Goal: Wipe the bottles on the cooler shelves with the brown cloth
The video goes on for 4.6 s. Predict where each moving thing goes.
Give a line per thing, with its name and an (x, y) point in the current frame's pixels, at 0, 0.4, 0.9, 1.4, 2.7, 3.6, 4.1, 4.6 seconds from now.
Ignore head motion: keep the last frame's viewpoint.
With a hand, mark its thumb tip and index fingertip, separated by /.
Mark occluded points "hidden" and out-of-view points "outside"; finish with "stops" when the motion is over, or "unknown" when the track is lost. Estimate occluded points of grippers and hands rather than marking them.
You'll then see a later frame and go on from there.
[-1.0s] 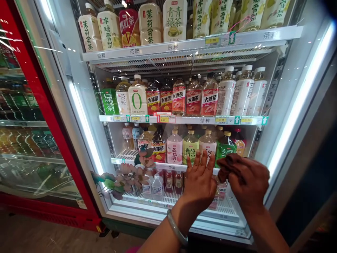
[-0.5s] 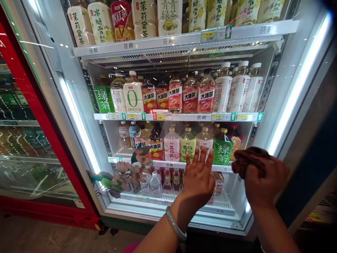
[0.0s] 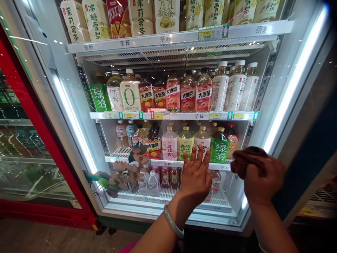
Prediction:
brown cloth: (230, 161) (218, 162) (212, 162) (202, 165) (193, 174) (186, 162) (185, 160) (180, 159)
left hand: (204, 172)/(209, 149) (203, 171)/(206, 149) (194, 169)/(198, 149) (185, 170)/(189, 151) (182, 173)/(185, 155) (169, 170)/(169, 150) (158, 167)/(158, 150) (163, 172)/(162, 154)

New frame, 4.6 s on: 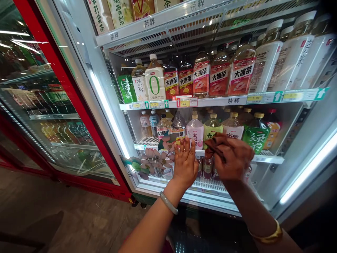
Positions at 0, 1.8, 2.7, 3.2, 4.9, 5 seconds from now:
brown cloth: (214, 146) hidden (268, 158) (288, 158) hidden (297, 150)
left hand: (192, 158)/(193, 140) (233, 167)/(235, 148) (246, 169)/(249, 150) (252, 170)/(254, 150) (235, 160)/(236, 141) (232, 160)/(232, 140)

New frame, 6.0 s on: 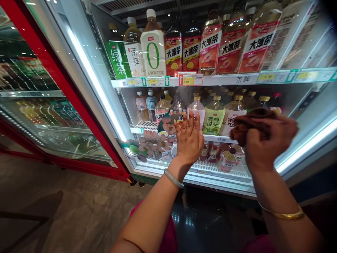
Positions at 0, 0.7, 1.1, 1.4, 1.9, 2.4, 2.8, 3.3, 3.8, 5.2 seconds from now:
brown cloth: (250, 124) (196, 122) (202, 109) (184, 131) (182, 127) (183, 130) (192, 121) (216, 100) (208, 55) (183, 20)
left hand: (199, 133)/(198, 114) (178, 128)/(175, 113) (178, 128)/(176, 113) (176, 127)/(174, 112) (174, 129)/(174, 112) (175, 129)/(175, 114) (179, 131)/(175, 116) (179, 130)/(173, 116) (174, 113)/(167, 93) (165, 53)/(163, 8)
right hand: (249, 130)/(249, 122) (199, 128)/(198, 122) (200, 116)/(202, 109) (184, 141)/(181, 132) (185, 135)/(178, 131) (184, 135)/(179, 131) (192, 128)/(190, 122) (210, 111)/(211, 104) (208, 68)/(203, 56) (181, 39)/(174, 31)

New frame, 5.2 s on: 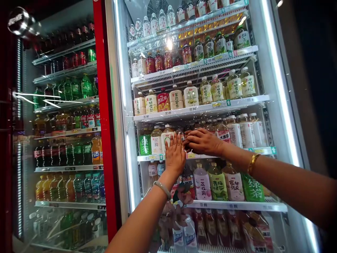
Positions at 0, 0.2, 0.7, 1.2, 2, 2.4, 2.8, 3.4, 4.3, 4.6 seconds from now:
brown cloth: (189, 140) (190, 125) (201, 128) (205, 126) (225, 145) (226, 139) (229, 128) (236, 138) (262, 119) (267, 149)
left hand: (180, 148)/(179, 134) (186, 142)/(184, 127) (192, 145)/(190, 131) (194, 146)/(192, 132) (198, 149)/(196, 134) (217, 145)/(215, 130) (222, 152)/(224, 137) (223, 152)/(224, 137) (235, 145)/(237, 128) (236, 147)/(238, 131)
right hand: (189, 146)/(185, 143) (190, 131)/(187, 127) (202, 131)/(199, 127) (205, 131)/(202, 126) (222, 152)/(218, 149) (225, 144)/(223, 141) (228, 133)/(227, 128) (234, 141)/(232, 137) (259, 125)/(258, 120) (264, 154)/(262, 151)

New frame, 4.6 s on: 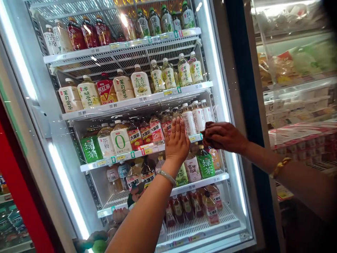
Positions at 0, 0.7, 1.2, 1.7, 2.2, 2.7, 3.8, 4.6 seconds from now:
brown cloth: (209, 134) (214, 137) (220, 159) (212, 175) (202, 188) (201, 191) (211, 177) (196, 186)
left hand: (185, 137)/(183, 120) (189, 154)/(187, 137) (188, 175)/(186, 160) (190, 191)/(186, 175) (191, 197)/(186, 181) (191, 200)/(186, 183) (194, 206)/(187, 187) (210, 224)/(195, 194)
right hand: (207, 139)/(205, 136) (212, 142)/(211, 136) (220, 162)/(217, 159) (211, 179)/(208, 176) (204, 193)/(202, 189) (202, 196)/(200, 193) (205, 185)/(205, 176) (200, 200)/(195, 182)

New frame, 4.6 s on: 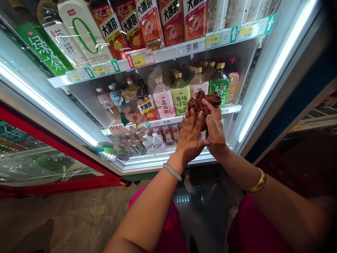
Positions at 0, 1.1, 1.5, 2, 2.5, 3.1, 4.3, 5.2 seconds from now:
brown cloth: (203, 105) (157, 99) (176, 94) (172, 110) (158, 107) (163, 114) (202, 120) (202, 116)
left hand: (210, 141)/(199, 114) (163, 113)/(161, 102) (182, 105)/(181, 97) (179, 117)/(181, 105) (164, 113)/(164, 104) (170, 119)/(171, 112) (206, 130)/(208, 127) (208, 127)/(209, 121)
right hand: (204, 120)/(203, 100) (196, 112)/(192, 96) (196, 112)/(193, 97) (196, 111)/(192, 97) (195, 113)/(192, 98) (195, 114)/(195, 96) (213, 106)/(215, 88) (213, 106)/(217, 88)

